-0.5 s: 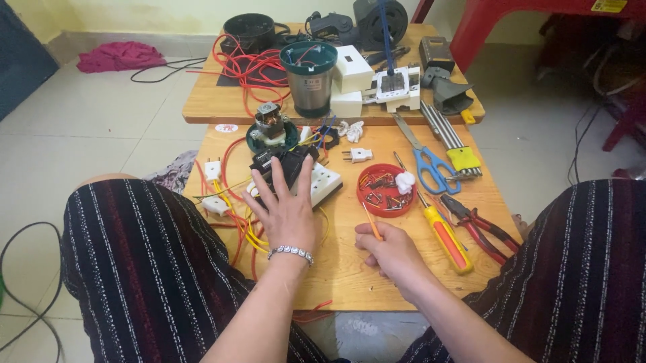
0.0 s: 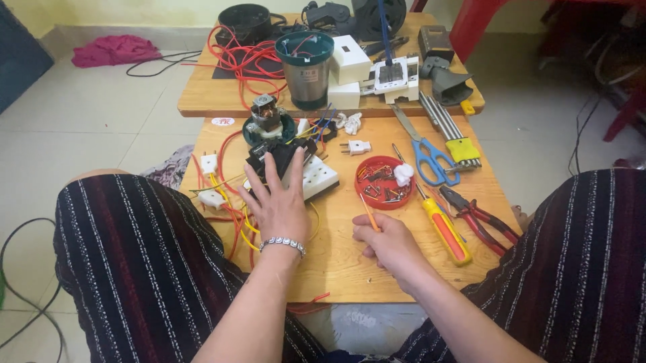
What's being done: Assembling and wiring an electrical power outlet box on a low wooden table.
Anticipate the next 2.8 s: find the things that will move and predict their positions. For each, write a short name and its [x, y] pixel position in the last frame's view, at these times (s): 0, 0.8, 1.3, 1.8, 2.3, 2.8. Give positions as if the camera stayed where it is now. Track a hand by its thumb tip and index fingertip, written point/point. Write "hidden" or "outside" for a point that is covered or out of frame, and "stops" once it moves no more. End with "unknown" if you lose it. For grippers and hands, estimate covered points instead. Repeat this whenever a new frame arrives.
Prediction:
small orange screwdriver: [371, 218] [413, 173] [438, 157] [455, 159] [449, 162] [430, 168]
crumpled white tissue wad: [403, 174] [392, 176] [415, 166] [429, 176] [430, 168] [426, 168]
round red dish of screws: [385, 183] [385, 183] [381, 186] [373, 196] stops
left hand: [289, 204]/[299, 150] [355, 220]/[364, 191] [363, 229]/[367, 201] [367, 209]/[345, 198] [368, 214]/[360, 212] [369, 217]/[356, 218]
right hand: [356, 233]/[356, 225] [396, 187]/[395, 181] [419, 166]/[426, 163] [437, 166]/[449, 169] [432, 176]/[443, 160] [434, 181]/[436, 168]

